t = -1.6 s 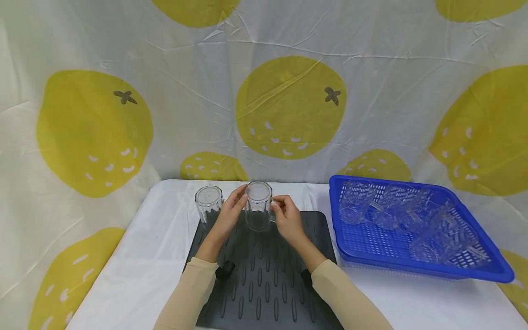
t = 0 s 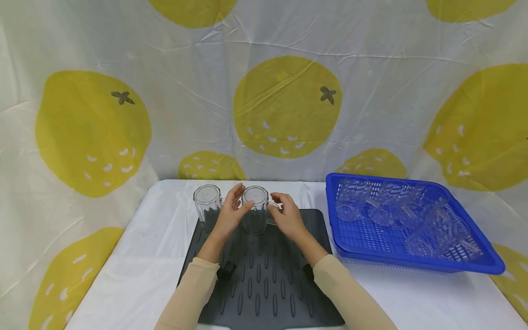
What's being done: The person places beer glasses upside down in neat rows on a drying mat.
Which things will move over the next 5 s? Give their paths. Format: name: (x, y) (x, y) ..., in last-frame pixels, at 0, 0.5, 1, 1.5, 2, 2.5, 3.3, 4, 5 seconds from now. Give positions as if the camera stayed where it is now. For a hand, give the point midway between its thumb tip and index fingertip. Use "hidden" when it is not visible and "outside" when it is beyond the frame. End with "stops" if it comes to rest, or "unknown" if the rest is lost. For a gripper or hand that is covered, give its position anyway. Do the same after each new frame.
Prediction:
left hand: (251, 193) (247, 194) (244, 201) (244, 215) (239, 234) (226, 251) (217, 270) (217, 288) unknown
right hand: (275, 200) (287, 198) (297, 201) (296, 213) (308, 222) (334, 221) (402, 220) (446, 223) (490, 238)

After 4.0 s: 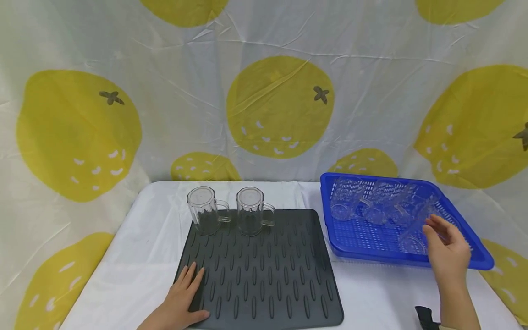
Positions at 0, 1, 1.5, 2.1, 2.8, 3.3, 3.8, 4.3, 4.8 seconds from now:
clear beer mug: (426, 231) (426, 231) (428, 231) (423, 231) (433, 230) (444, 223) (450, 219) (443, 212) (432, 208)
right hand: (438, 220) (479, 235) (465, 238) (453, 239) (465, 237) (482, 235) (490, 229) (488, 220) (479, 214)

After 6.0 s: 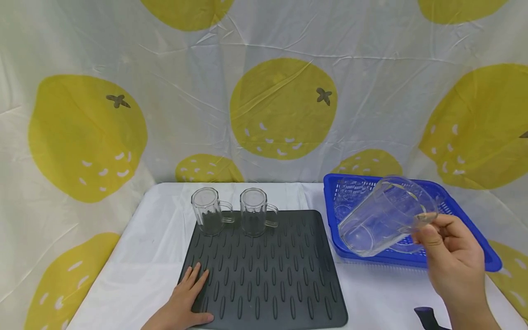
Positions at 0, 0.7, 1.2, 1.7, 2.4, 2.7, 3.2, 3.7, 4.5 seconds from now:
clear beer mug: (386, 217) (346, 225) (324, 231) (315, 233) (304, 239) (304, 239) (301, 247) (302, 269) (300, 279)
left hand: (216, 293) (216, 293) (217, 293) (218, 294) (281, 264) (288, 263) (291, 263) (308, 255) (308, 257)
right hand: (430, 227) (385, 229) (361, 233) (351, 233) (336, 240) (335, 241) (332, 251) (334, 266) (333, 283)

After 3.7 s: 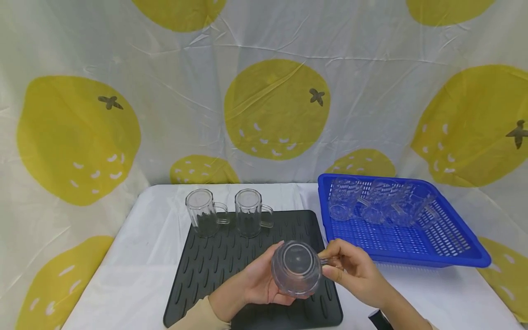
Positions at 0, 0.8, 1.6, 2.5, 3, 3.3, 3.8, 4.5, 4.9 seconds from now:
clear beer mug: (296, 269) (294, 279) (289, 274) (289, 262) (290, 259) (292, 260) (293, 246) (294, 217) (293, 212)
left hand: (303, 255) (303, 257) (291, 248) (294, 255) (296, 254) (297, 251) (297, 232) (298, 206) (299, 201)
right hand: (328, 266) (327, 283) (330, 265) (327, 249) (317, 257) (318, 258) (318, 242) (315, 215) (313, 209)

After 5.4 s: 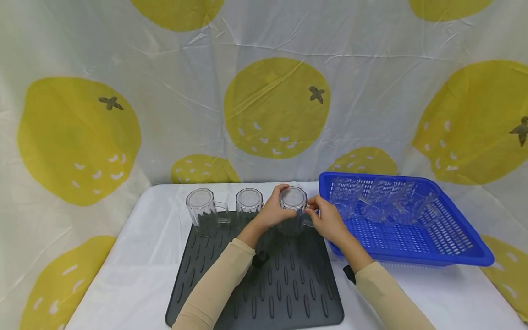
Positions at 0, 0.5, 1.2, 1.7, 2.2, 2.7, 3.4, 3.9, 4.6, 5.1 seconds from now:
left hand: (299, 199) (297, 200) (292, 193) (287, 195) (283, 210) (271, 230) (235, 251) (209, 267) (202, 287) (209, 297)
right hand: (312, 208) (312, 210) (314, 206) (321, 204) (320, 207) (317, 217) (339, 214) (356, 208) (372, 196) (370, 196)

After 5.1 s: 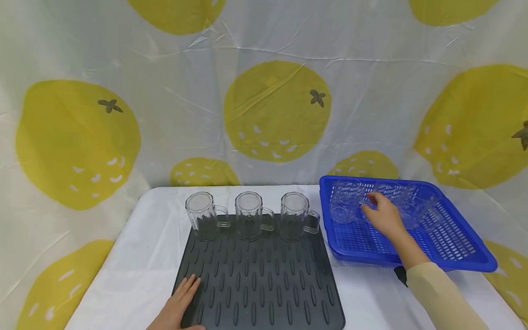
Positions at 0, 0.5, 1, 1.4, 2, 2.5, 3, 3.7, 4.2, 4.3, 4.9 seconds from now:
clear beer mug: (346, 202) (346, 202) (345, 201) (346, 202) (347, 197) (353, 190) (349, 186) (332, 190) (313, 200) (309, 203) (291, 211)
right hand: (371, 200) (366, 202) (365, 204) (364, 202) (369, 196) (377, 191) (375, 188) (360, 194) (342, 203) (339, 205) (322, 214)

